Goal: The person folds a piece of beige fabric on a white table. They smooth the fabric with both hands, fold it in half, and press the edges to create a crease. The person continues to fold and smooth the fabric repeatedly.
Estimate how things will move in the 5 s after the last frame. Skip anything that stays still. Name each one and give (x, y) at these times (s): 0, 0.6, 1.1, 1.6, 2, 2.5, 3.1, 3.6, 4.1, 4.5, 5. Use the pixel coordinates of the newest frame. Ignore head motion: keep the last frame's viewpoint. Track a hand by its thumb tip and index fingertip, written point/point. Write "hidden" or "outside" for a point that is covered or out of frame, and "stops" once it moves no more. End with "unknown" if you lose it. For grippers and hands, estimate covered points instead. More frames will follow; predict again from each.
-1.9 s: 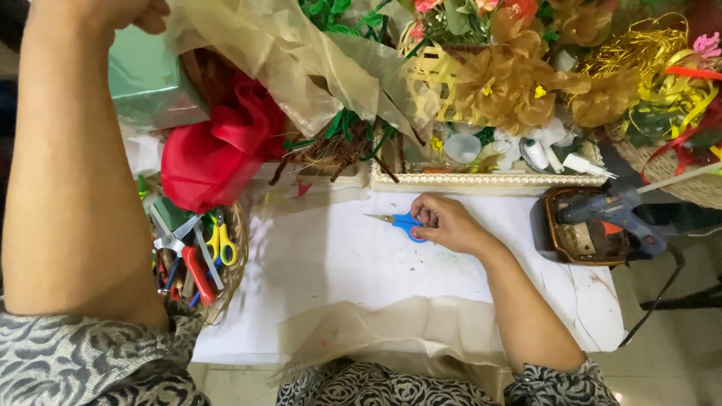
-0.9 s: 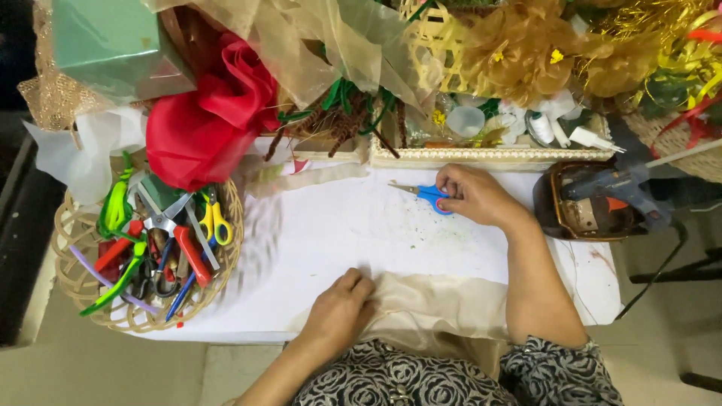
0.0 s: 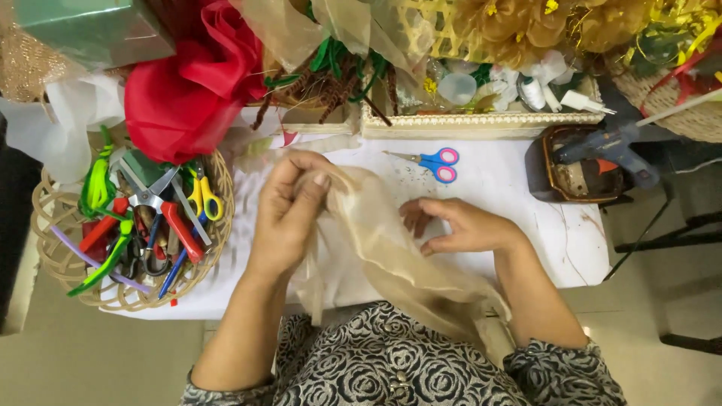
sheer beige fabric: (389, 248) (214, 252) (90, 320) (310, 297) (299, 284) (344, 249) (355, 235) (393, 240) (411, 268) (388, 255) (391, 245)
left hand: (323, 173)/(330, 164) (199, 81)/(171, 51) (241, 99)/(240, 68) (321, 166)/(328, 145) (338, 205)/(340, 168) (318, 178)/(320, 153) (289, 174)/(296, 148) (331, 195)/(319, 174) (280, 265)/(285, 243) (354, 215)/(366, 177) (373, 189)/(362, 156)
right hand: (422, 253)/(403, 215) (453, 380)/(371, 315) outside/(260, 395) (349, 274)/(346, 230) (339, 255)/(331, 227) (393, 181)/(391, 179) (417, 229)/(398, 208) (483, 170)/(462, 149) (523, 181)/(514, 179) (439, 157)/(433, 149) (456, 175)/(458, 130)

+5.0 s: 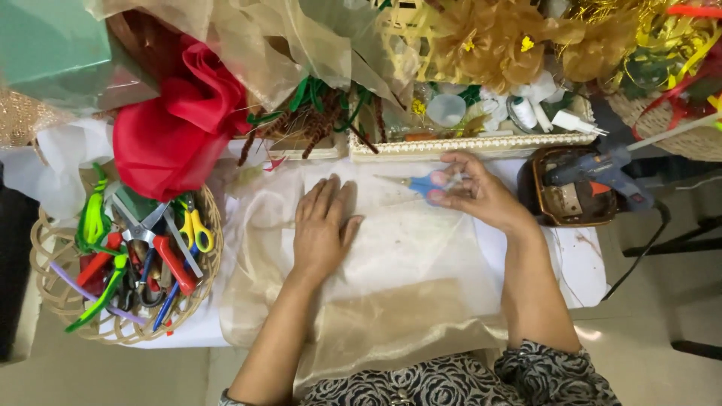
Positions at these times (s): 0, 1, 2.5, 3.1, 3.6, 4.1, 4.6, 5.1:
sheer beige fabric: (378, 276) (369, 288) (377, 294) (378, 285) (375, 286) (376, 281) (370, 285) (368, 288)
left hand: (360, 218)/(349, 186) (329, 226)/(329, 219) (357, 234)/(337, 197) (348, 218)/(348, 219) (330, 205)/(335, 200) (324, 201)/(325, 191) stops
right hand: (443, 202)/(445, 157) (444, 194)/(443, 188) (458, 189)/(453, 190) (451, 188)/(448, 179) (438, 201)/(433, 183) (427, 207)/(422, 192) stops

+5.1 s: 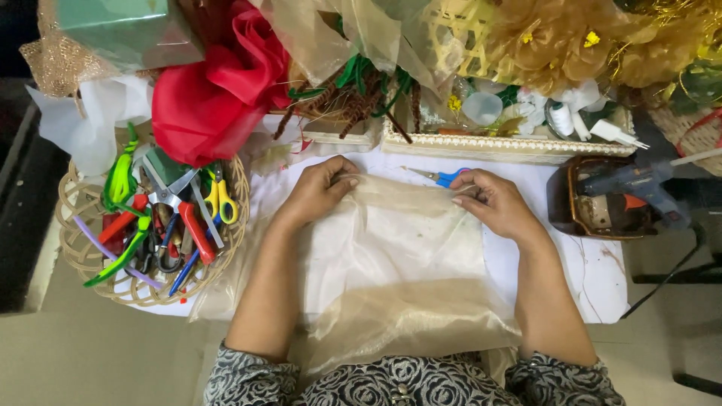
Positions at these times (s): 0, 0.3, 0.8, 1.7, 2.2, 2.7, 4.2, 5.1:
right hand: (457, 201)/(452, 184) (456, 201)/(453, 184) (457, 201)/(453, 184) (459, 200)/(454, 183) (459, 201)/(455, 184) (459, 200)/(455, 182) (466, 184)/(467, 167) (461, 188)/(461, 171)

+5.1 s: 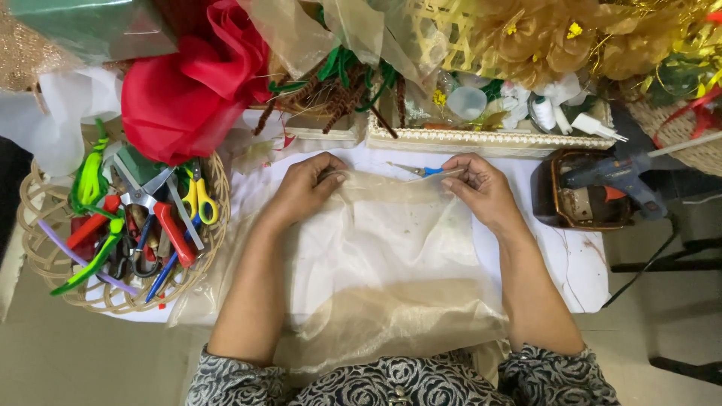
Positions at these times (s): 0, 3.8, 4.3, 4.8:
sheer beige fabric: (378, 271) (362, 254) (355, 271) (355, 272)

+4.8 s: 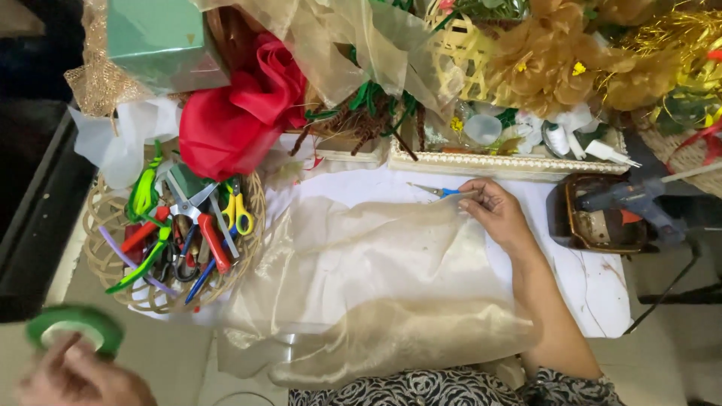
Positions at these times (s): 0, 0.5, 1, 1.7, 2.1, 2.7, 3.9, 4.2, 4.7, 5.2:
sheer beige fabric: (378, 291) (381, 290) (391, 290) (392, 288) (394, 288) (397, 295) (424, 293) (399, 288) (392, 288) (400, 283)
green tape roll: (74, 334) (235, 207) (266, 187) (241, 125) (342, 158) hidden (577, 132) (561, 137) stops
left hand: (97, 325)/(97, 310) (226, 207)/(231, 200) (255, 191)/(263, 174) (232, 127)/(223, 106) (326, 168)/(316, 132) (501, 161)/(504, 150) (556, 138)/(564, 132) (518, 175)/(526, 166) (429, 194)/(436, 177) (384, 139)/(392, 124)

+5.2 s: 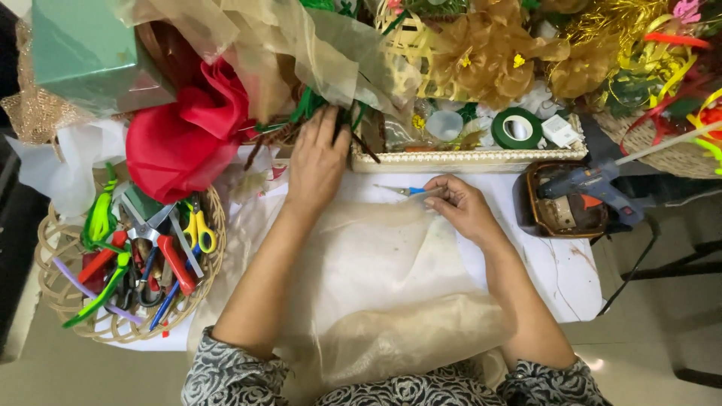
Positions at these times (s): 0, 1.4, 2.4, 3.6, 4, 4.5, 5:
left hand: (341, 144)/(347, 129) (349, 219)/(362, 208) (326, 218)/(327, 224) (318, 216)/(322, 211) (318, 212)/(323, 212) (322, 220)/(327, 202) (441, 242)/(418, 199)
right hand: (427, 201)/(426, 187) (445, 190)/(443, 183) (456, 188)/(459, 170) (453, 197)/(453, 174) (449, 196)/(446, 179) (447, 199)/(447, 179) (439, 206)/(437, 184)

